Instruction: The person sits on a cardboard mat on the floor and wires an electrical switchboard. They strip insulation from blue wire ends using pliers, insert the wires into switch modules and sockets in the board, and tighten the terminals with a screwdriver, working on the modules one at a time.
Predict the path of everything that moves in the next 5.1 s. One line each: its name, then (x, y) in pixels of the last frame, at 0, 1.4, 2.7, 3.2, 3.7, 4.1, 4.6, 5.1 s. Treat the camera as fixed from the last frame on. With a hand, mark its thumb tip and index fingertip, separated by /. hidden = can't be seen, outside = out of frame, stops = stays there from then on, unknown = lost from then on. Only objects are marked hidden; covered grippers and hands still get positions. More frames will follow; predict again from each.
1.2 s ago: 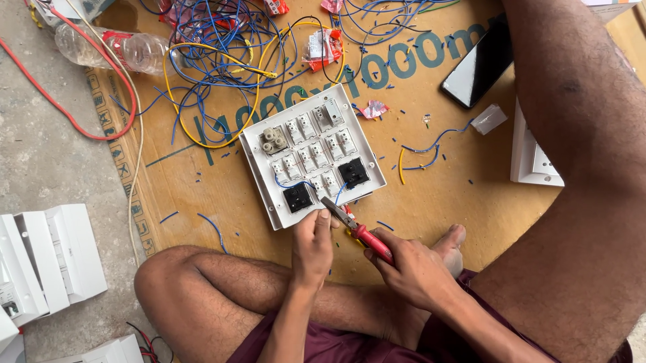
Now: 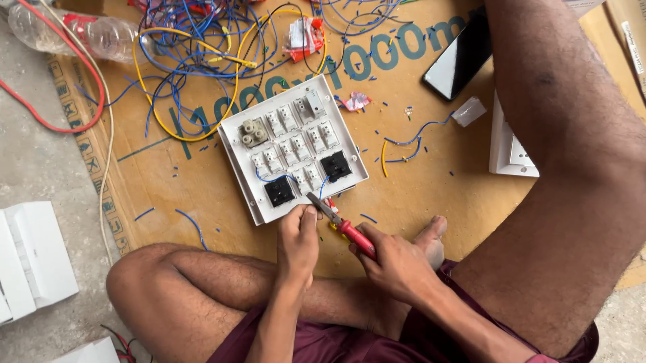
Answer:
red-handled pliers: (344, 227) (391, 196) (365, 176) (364, 179) (366, 181) (353, 175) (367, 172) (397, 136)
short blue wire: (321, 190) (323, 181) (331, 172) hidden hidden hidden hidden (345, 179)
left hand: (311, 207)/(317, 219) (310, 198)/(320, 184) (339, 165)/(340, 167) (338, 166)/(336, 168) (343, 172)/(340, 170) (325, 165)/(333, 167) (360, 166)/(343, 175) (365, 166)/(340, 186)
right hand: (353, 249)/(363, 239) (384, 228)/(386, 205) (378, 202)/(377, 168) (381, 205)/(380, 180) (377, 214)/(385, 199) (370, 198)/(372, 173) (379, 190)/(383, 178) (392, 162)/(395, 160)

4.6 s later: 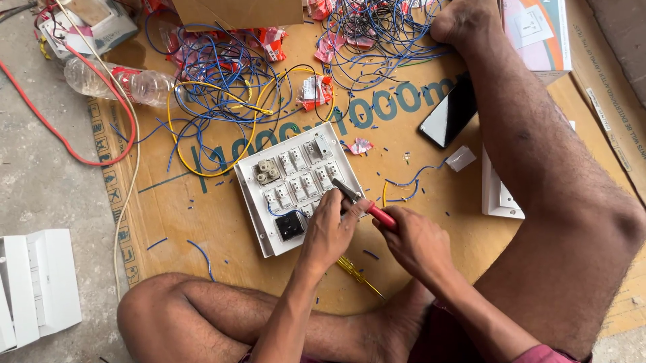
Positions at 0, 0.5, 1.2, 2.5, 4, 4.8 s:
red-handled pliers: (367, 206) (396, 174) (380, 188) stops
yellow tester screwdriver: (355, 273) (355, 273) (355, 273) (355, 273) (341, 254) (303, 206)
short blue wire: hidden (347, 212) (331, 218) (326, 221) stops
left hand: (361, 200)/(345, 207) (366, 200)/(342, 218) (325, 230)/(326, 222) (311, 229)/(325, 240) (315, 225)/(317, 236) (317, 227)/(313, 206)
right hand: (379, 223)/(382, 212) (391, 197)/(394, 195) (335, 224)/(327, 211) (333, 231)/(329, 224) (337, 252)/(344, 234) (325, 210)/(327, 189)

